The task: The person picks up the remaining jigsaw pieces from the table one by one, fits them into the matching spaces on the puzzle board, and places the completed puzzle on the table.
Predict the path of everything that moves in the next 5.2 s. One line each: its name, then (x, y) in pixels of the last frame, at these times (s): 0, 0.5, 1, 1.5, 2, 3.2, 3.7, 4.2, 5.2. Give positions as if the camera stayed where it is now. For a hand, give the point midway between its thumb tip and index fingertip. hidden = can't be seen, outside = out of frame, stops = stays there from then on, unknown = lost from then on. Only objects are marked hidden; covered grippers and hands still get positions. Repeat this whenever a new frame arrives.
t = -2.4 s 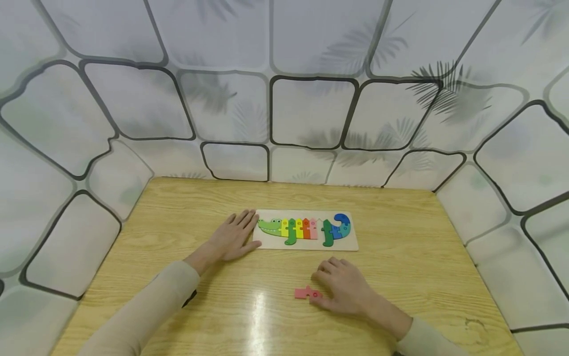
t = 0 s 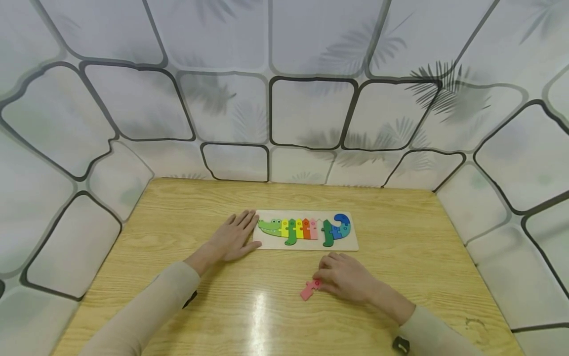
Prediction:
dark pink wooden puzzle piece: (310, 289) (311, 288) (311, 288) (311, 288) (311, 288) (314, 285) (314, 281) (315, 276) (318, 264)
right hand: (315, 284) (316, 279) (315, 280) (314, 284) (312, 288) (315, 286) (315, 284) (315, 277) (317, 262)

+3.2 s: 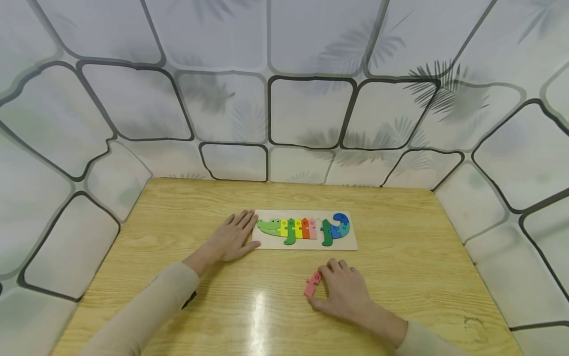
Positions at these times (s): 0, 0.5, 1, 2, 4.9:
dark pink wooden puzzle piece: (313, 285) (314, 281) (314, 275) (317, 263) (323, 230)
right hand: (314, 286) (314, 283) (315, 277) (317, 262) (322, 231)

